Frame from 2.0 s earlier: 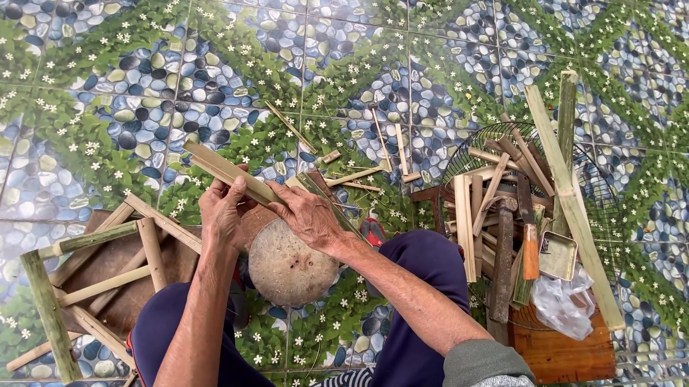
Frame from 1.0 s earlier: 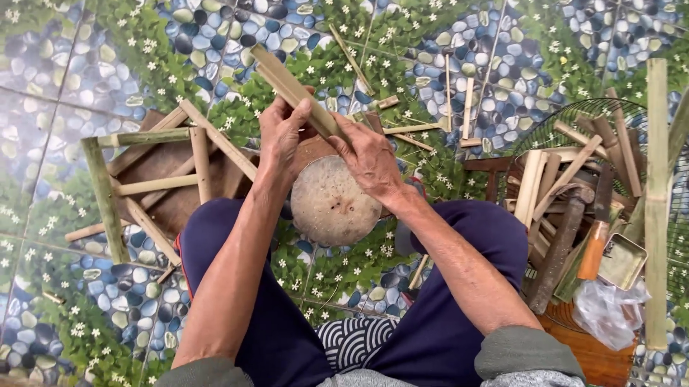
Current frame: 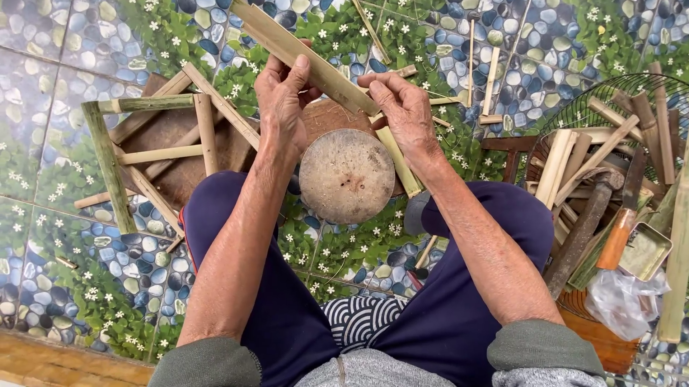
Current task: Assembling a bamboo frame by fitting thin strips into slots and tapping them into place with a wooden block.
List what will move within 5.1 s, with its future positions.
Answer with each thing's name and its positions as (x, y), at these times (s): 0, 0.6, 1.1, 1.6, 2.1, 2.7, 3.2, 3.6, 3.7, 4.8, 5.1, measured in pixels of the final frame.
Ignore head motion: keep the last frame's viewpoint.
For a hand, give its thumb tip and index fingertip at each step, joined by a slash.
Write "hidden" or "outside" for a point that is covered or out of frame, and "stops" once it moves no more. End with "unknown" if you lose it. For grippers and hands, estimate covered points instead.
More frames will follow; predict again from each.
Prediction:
wide split bamboo piece: (308, 71) (296, 65) (296, 65) (291, 62) (296, 66) (298, 68) (301, 64) stops
narrow flat bamboo strip: (306, 56) (299, 54) (293, 51) (283, 46) (292, 52) (294, 54) (296, 51) stops
left hand: (307, 58)/(302, 43) (299, 55)/(292, 39) (292, 53)/(281, 37) (284, 51)/(269, 39) (295, 56)/(282, 45) (293, 57)/(286, 48) (302, 58)/(292, 48) (302, 56)/(294, 43) (303, 57)/(296, 47) (308, 57)/(305, 45) (311, 59)/(305, 47)
right hand: (373, 85)/(359, 83) (355, 100)/(368, 64) (326, 130)/(338, 81) (364, 95)/(379, 57) (333, 123)/(345, 74) (331, 125)/(357, 69) (335, 117)/(352, 68) (335, 113)/(354, 63) (338, 113)/(352, 67) (344, 110)/(354, 66) (338, 111)/(354, 66)

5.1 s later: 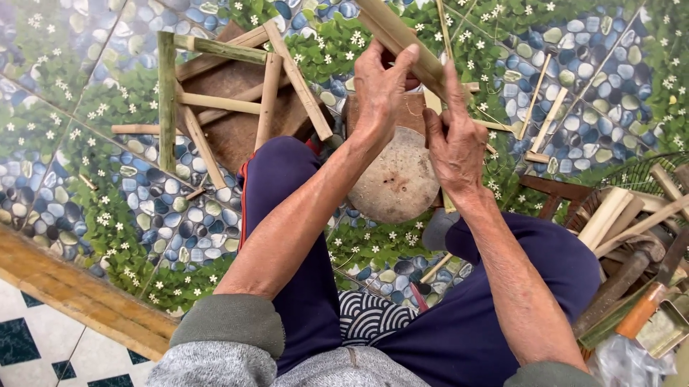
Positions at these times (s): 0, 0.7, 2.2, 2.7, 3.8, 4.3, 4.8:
wide split bamboo piece: (403, 52) (413, 60) (425, 63) (425, 62) (398, 39) (398, 39) (412, 37)
narrow flat bamboo strip: (405, 38) (419, 48) (435, 57) (446, 44) (208, 51) stops
left hand: (413, 49)/(407, 35) (426, 61)/(424, 54) (434, 72)/(433, 57) (428, 57)/(422, 46) (382, 35)/(402, 36) (383, 32)/(411, 39) (395, 37)/(418, 32)
right hand: (423, 108)/(458, 67) (454, 98)/(462, 77) (447, 102)/(460, 86) (449, 89)/(453, 79) (240, 65)/(240, 59) (239, 57)/(232, 48) (237, 55)/(231, 44)

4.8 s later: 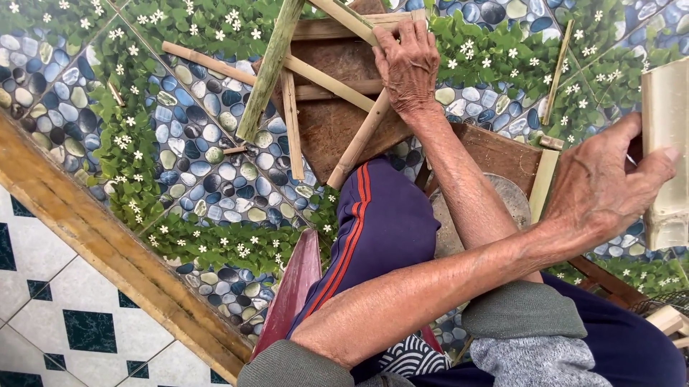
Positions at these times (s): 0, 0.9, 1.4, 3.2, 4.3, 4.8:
wide split bamboo piece: (669, 151) (670, 154) (665, 142) (656, 154) (638, 158) (669, 190)
narrow flat bamboo strip: (347, 18) (361, 25) (352, 19) (372, 33) outside outside
left hand: (666, 152)/(661, 138) (674, 154)/(661, 141) (670, 143)/(662, 140) (661, 150)/(646, 164) (643, 168)/(630, 140) (678, 191)/(677, 161)
right hand: (378, 41)/(380, 28) (387, 66)/(400, 41) (381, 45)/(387, 33) (385, 22)/(402, 36) outside (678, 232)/outside

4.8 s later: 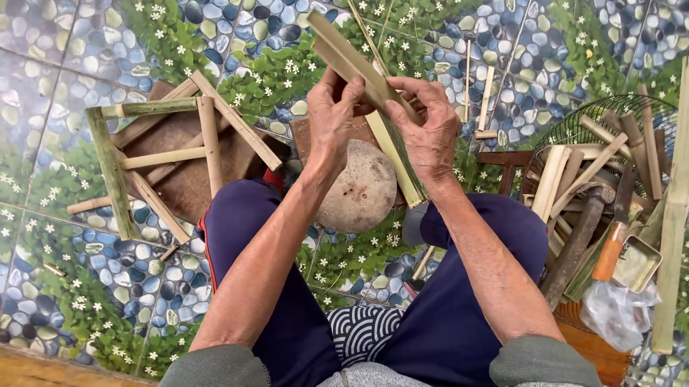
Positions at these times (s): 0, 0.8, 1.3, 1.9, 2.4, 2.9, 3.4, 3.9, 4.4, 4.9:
wide split bamboo piece: (357, 82) (346, 75) (361, 73) (359, 77) (354, 79) (341, 70) (345, 55) stops
narrow flat bamboo strip: (364, 69) (351, 65) (366, 64) (366, 68) (352, 69) (338, 58) (338, 61) stops
left hand: (361, 79)/(356, 60) (343, 65)/(349, 52) (357, 74)/(363, 48) (353, 71)/(354, 51) (336, 65)/(335, 55) (318, 59)/(317, 48) (306, 53)/(288, 35) (282, 50)/(278, 38) (276, 49)/(278, 42) (277, 53)/(278, 45)
right hand: (387, 103)/(392, 85) (379, 93)/(384, 78) (388, 92)/(392, 75) (384, 89)/(389, 72) (422, 74)/(396, 72) (398, 82)/(398, 63) (399, 83)/(400, 71) (398, 82)/(403, 61) (402, 81)/(402, 57) (404, 83)/(403, 60)

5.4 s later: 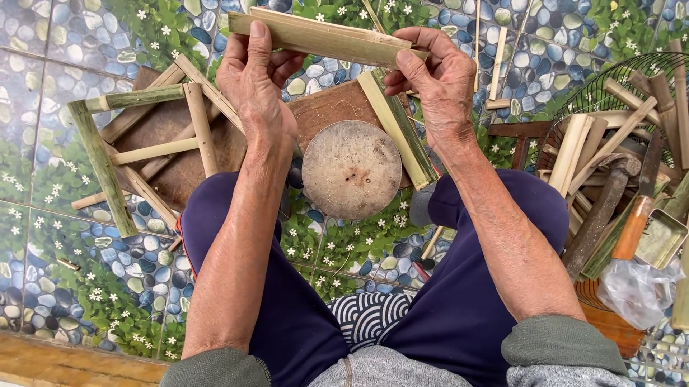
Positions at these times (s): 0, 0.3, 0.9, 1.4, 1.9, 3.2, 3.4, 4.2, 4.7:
wide split bamboo piece: (331, 27) (329, 27) (330, 31) (341, 41) (360, 72) (372, 119) (372, 112) (326, 78) (320, 75)
narrow flat bamboo strip: (326, 40) (325, 40) (324, 45) (258, 32) (273, 68) (330, 171) (326, 167) (344, 125) (341, 120)
left hand: (257, 29)/(261, 22) (254, 29)/(257, 21) (256, 29)/(259, 22) (276, 30)/(226, 15) (337, 72)/(359, 39) (386, 102)/(399, 105) (382, 99)/(396, 105) (306, 37)/(324, 45) (299, 35)/(318, 43)
right hand: (400, 56)/(397, 36) (398, 55)/(396, 33) (392, 60)/(391, 43) (397, 56)/(396, 43) (405, 61)/(400, 53) (442, 39)/(430, 45) (431, 35)/(428, 35) (351, 109)/(333, 117) (347, 113)/(323, 101)

